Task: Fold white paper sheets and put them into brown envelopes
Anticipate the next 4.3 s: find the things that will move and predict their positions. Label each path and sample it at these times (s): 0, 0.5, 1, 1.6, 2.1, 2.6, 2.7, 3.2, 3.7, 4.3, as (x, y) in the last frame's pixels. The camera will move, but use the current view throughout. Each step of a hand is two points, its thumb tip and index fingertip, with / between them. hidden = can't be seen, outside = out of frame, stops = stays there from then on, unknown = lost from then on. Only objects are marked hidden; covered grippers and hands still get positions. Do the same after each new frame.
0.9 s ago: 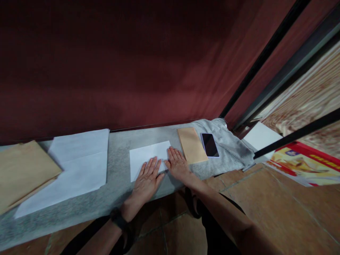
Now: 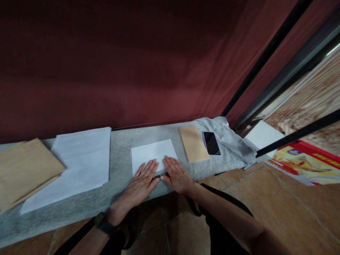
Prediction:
left hand: (158, 181)/(159, 165) (147, 173)/(136, 160) (159, 161)/(158, 151) (156, 155)/(154, 146) (155, 156)/(153, 146) (149, 156)/(145, 147) (146, 156)/(140, 147) (159, 165)/(156, 154) (155, 165)/(149, 154) (150, 161)/(145, 152)
right hand: (161, 178)/(163, 161) (167, 172)/(173, 158) (156, 156)/(157, 148) (159, 151)/(163, 142) (161, 151)/(168, 142) (158, 159)/(161, 148) (159, 159)/(164, 147) (161, 158)/(166, 146) (160, 160)/(162, 148) (162, 160)/(166, 148)

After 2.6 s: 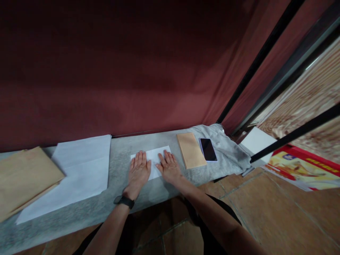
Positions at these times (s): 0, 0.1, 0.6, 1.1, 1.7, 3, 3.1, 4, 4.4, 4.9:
left hand: (149, 163)/(144, 154) (145, 163)/(140, 154) (157, 172)/(155, 161) (154, 172)/(149, 161) (150, 167)/(144, 158) (157, 164)/(157, 155) (157, 164)/(157, 155) (161, 167)/(158, 156) (157, 166)/(157, 156) (147, 164)/(140, 155)
right hand: (157, 165)/(160, 155) (158, 165)/(163, 154) (160, 164)/(165, 153) (158, 167)/(161, 155) (161, 166)/(165, 155) (157, 188)/(156, 175) (161, 183)/(159, 171) (165, 158)/(167, 150) (160, 162)/(160, 153) (159, 163)/(161, 153)

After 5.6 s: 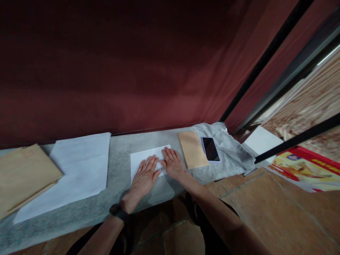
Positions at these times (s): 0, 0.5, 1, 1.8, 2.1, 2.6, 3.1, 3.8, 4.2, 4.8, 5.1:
left hand: (160, 171)/(158, 160) (160, 172)/(158, 160) (158, 172)/(155, 159) (161, 191)/(163, 172) (160, 193)/(163, 174) (151, 178)/(145, 163) (163, 179)/(160, 164) (163, 179)/(161, 164) (162, 179)/(162, 165) (157, 178)/(159, 165) (153, 177)/(152, 164)
right hand: (161, 161)/(163, 151) (161, 164)/(162, 153) (163, 165)/(165, 153) (165, 165)/(167, 153) (165, 165)/(167, 153) (164, 165)/(166, 153) (161, 164)/(161, 155) (163, 162)/(167, 151) (165, 165)/(170, 153) (161, 178)/(167, 162) (165, 176)/(171, 160)

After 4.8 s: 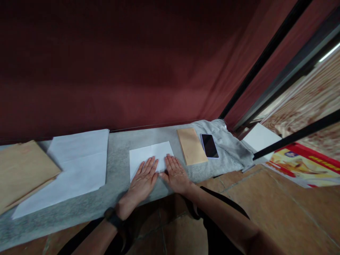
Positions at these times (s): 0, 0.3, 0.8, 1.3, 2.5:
left hand: (155, 175)/(158, 161) (152, 174)/(151, 160) (154, 166)/(153, 154) (162, 161)/(163, 151) (160, 153)/(158, 144)
right hand: (160, 175)/(166, 159) (164, 172)/(170, 157) (161, 175)/(167, 158) (153, 192)/(159, 171) (155, 190)/(159, 170)

